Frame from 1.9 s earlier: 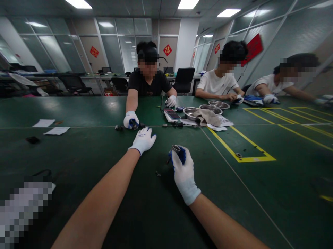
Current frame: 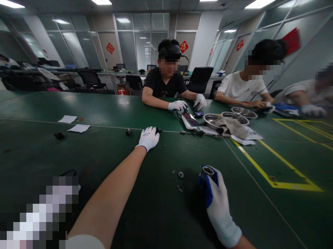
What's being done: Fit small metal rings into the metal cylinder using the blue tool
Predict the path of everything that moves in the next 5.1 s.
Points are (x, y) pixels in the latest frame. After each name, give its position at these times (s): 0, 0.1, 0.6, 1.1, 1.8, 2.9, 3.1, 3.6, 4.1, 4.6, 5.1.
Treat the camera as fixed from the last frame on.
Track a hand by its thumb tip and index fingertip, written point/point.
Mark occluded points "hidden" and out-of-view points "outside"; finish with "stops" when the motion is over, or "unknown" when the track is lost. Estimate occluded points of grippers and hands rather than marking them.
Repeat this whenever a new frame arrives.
metal cylinder: (207, 174) (206, 174) (208, 171) (211, 173) (211, 178) (195, 193) (195, 192) (195, 193) (188, 176) (189, 173) (192, 168)
small metal ring insert: hidden hidden hidden (175, 171) (177, 172) (188, 181) (186, 179) (182, 173) (179, 169) (175, 167) (175, 167)
left hand: (157, 133)/(155, 128) (157, 134)/(156, 131) (176, 165)/(176, 156) (171, 173)/(171, 164) (175, 173)/(174, 171) (188, 187)/(191, 182) (195, 194)/(195, 196) (194, 193)/(192, 192) (184, 178)/(182, 168) (174, 175)/(176, 167) (162, 186)/(164, 175)
right hand: (204, 178)/(201, 169) (205, 177)/(202, 168) (204, 171)/(202, 165) (202, 170)/(204, 165) (201, 175)/(203, 170) (189, 194)/(189, 192) (187, 193)/(188, 191) (185, 190)/(186, 187) (186, 180)/(185, 169) (181, 171)/(187, 159) (191, 171)/(191, 161)

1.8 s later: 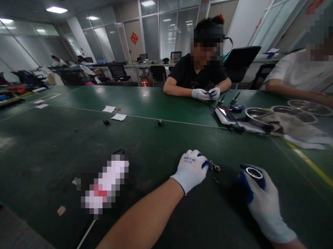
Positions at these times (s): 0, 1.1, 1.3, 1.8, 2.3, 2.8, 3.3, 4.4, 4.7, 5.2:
metal cylinder: (253, 176) (237, 186) (237, 186) (236, 186) (226, 170) (226, 168) (228, 163) (227, 159) (228, 162) (233, 171)
small metal ring insert: (210, 164) (229, 174) (226, 172) (219, 166) (214, 162) (209, 159) stops
left hand: (209, 165)/(206, 163) (231, 179)/(235, 175) (239, 187)/(238, 189) (237, 187)/(234, 184) (223, 171)/(220, 161) (210, 166)/(212, 159) (197, 174)/(198, 165) (202, 174)/(200, 167) (208, 169)/(210, 161) (205, 168)/(205, 163)
right hand: (242, 172)/(242, 167) (228, 187)/(230, 184) (227, 185)/(229, 184) (224, 182)/(226, 180) (222, 173)/(222, 163) (217, 164)/(224, 153) (227, 165)/(227, 156) (225, 162)/(226, 154) (227, 168)/(224, 152) (230, 177)/(228, 167)

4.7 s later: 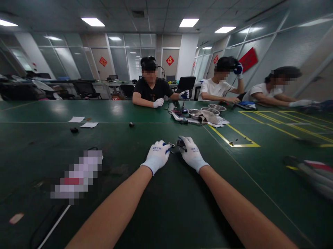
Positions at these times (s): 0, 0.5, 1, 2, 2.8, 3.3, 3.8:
metal cylinder: (181, 143) (182, 145) (183, 145) (180, 150) stops
left hand: (169, 151)/(171, 146) (168, 151)/(168, 149) (170, 147)/(173, 144) (180, 152)/(181, 153) (178, 151)/(178, 154) (178, 152)/(177, 149) (177, 152)/(176, 150)
right hand: (181, 147)/(177, 137) (181, 150)/(179, 144) (180, 148)/(178, 144) (174, 153)/(176, 152) stops

